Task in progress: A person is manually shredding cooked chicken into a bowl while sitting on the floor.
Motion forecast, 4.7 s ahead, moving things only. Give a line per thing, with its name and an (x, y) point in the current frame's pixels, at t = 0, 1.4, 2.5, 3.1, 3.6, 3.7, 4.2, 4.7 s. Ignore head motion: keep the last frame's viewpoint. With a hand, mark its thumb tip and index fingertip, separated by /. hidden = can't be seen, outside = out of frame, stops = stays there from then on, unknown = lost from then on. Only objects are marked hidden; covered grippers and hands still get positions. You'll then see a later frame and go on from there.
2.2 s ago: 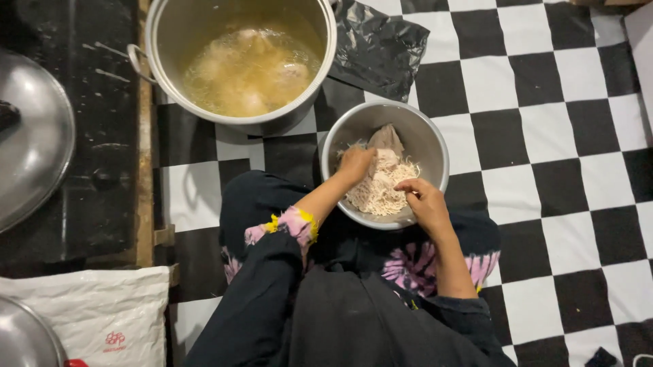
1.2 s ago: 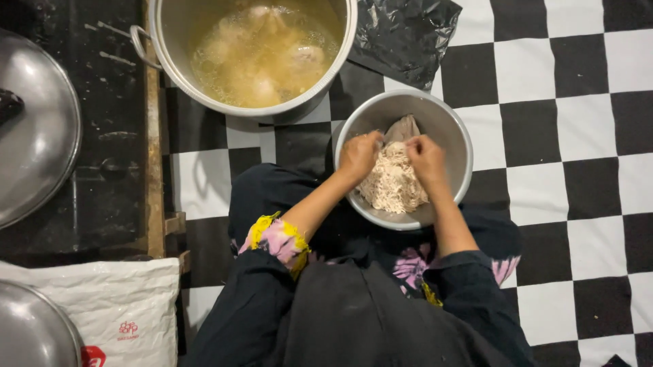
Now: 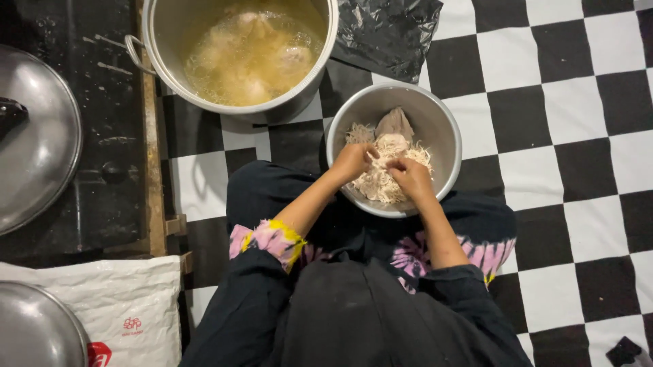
piece of cooked chicken meat: hidden hidden (404, 162) (417, 153) (439, 150) (440, 151) (449, 142) (416, 151)
left hand: (367, 169)/(375, 159) (368, 167)/(373, 164) (370, 162)/(377, 154) (389, 161)/(393, 132) (391, 169)/(396, 164) (387, 157)/(393, 155) (379, 165)/(383, 164) (371, 157)/(376, 150)
right hand: (391, 174)/(390, 167) (399, 171)/(398, 167) (398, 173)/(403, 159) (413, 167)/(417, 147) (428, 163)/(433, 149) (425, 162)/(433, 154) (445, 153)/(449, 139) (409, 161)/(420, 148)

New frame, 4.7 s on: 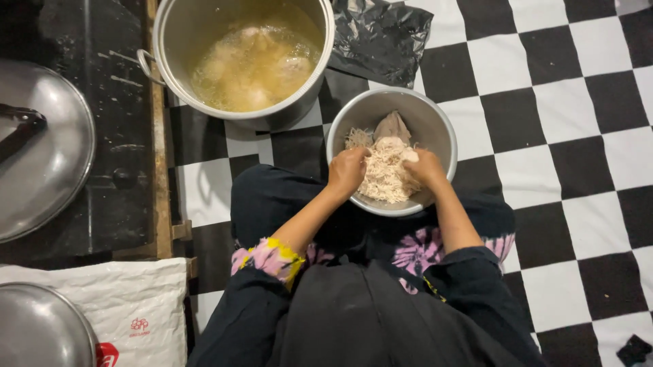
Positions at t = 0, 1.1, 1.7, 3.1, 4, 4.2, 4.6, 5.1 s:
piece of cooked chicken meat: (408, 157) (398, 162) (401, 179) (398, 179) (398, 178) (395, 179) (388, 170) (388, 169)
left hand: (363, 163)/(369, 156) (378, 167)/(381, 152) (379, 165)/(379, 154) (388, 162)/(382, 143) (387, 163)/(387, 149) (379, 159)/(386, 148) (386, 169)/(387, 140) (384, 170)/(385, 134)
right hand: (402, 167)/(412, 154) (408, 172)/(404, 158) (406, 162)/(408, 157) (401, 170)/(392, 157) (401, 166)/(397, 162) (395, 166)/(392, 160) (389, 166)/(388, 162) (388, 168)/(387, 162)

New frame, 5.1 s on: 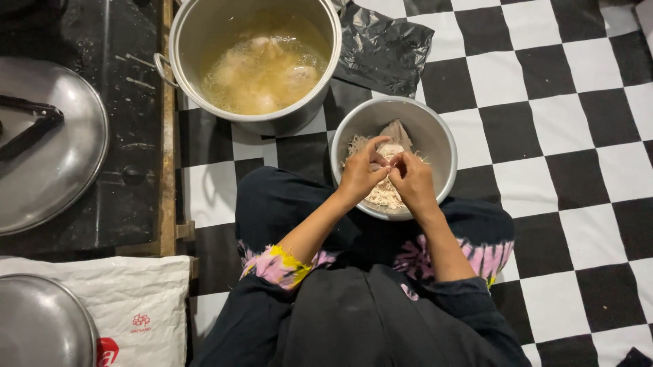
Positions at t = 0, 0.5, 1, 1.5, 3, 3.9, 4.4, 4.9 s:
piece of cooked chicken meat: (392, 172) (393, 173) (394, 172) (404, 179) stops
left hand: (388, 173)/(389, 138) (387, 172)/(387, 135) (386, 171)/(385, 135) (376, 170)/(377, 131) (388, 167)/(375, 129) (389, 169)/(379, 131) (390, 166)/(383, 130) (386, 168)/(378, 128)
right hand: (392, 171)/(391, 165) (398, 169)/(394, 165) (390, 173)/(390, 167) (403, 166)/(404, 163) (393, 170)/(397, 164) (405, 168)/(405, 163) (403, 168)/(404, 163) (400, 171)/(403, 164)

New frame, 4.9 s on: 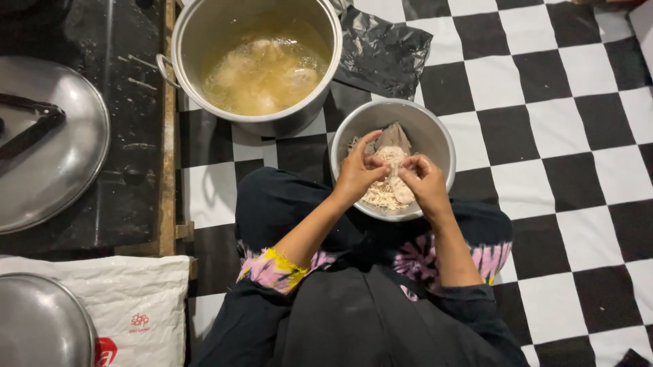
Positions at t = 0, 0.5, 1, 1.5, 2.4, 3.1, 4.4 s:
piece of cooked chicken meat: (402, 183) (401, 183) (398, 182) (399, 183) (399, 182) (395, 175) (386, 179)
left hand: (386, 172)/(377, 133) (386, 170)/(377, 131) (389, 173)/(380, 132) (390, 172)/(378, 131) (389, 171)/(378, 131) (388, 169)/(381, 129) (382, 183)/(383, 168)
right hand: (400, 175)/(402, 168) (403, 172)/(402, 165) (395, 173)/(398, 166) (393, 176)/(397, 167) (400, 173)/(399, 165) (395, 172)/(394, 166) (392, 184)/(392, 178)

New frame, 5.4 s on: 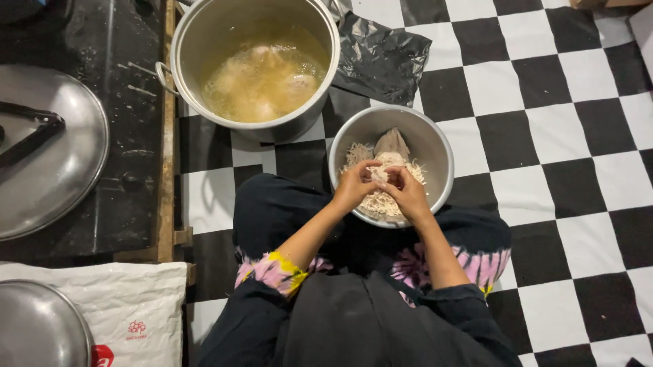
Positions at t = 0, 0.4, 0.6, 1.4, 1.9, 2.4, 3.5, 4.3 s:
piece of cooked chicken meat: (381, 176) (392, 178) (391, 177) (396, 185) (395, 182) (393, 180) (393, 180) (398, 182)
left hand: (376, 187)/(379, 164) (392, 185)/(388, 161) (393, 186)/(385, 158) (387, 181)/(382, 151) (388, 182)/(383, 145) (386, 182)/(382, 144) (387, 182)/(384, 141) (384, 179)/(378, 143)
right hand: (381, 187)/(388, 172) (398, 180)/(399, 169) (396, 181)/(403, 163) (399, 181)/(408, 162) (402, 179)/(402, 168) (397, 178)/(400, 168) (396, 180)/(396, 171) (403, 177)/(405, 168)

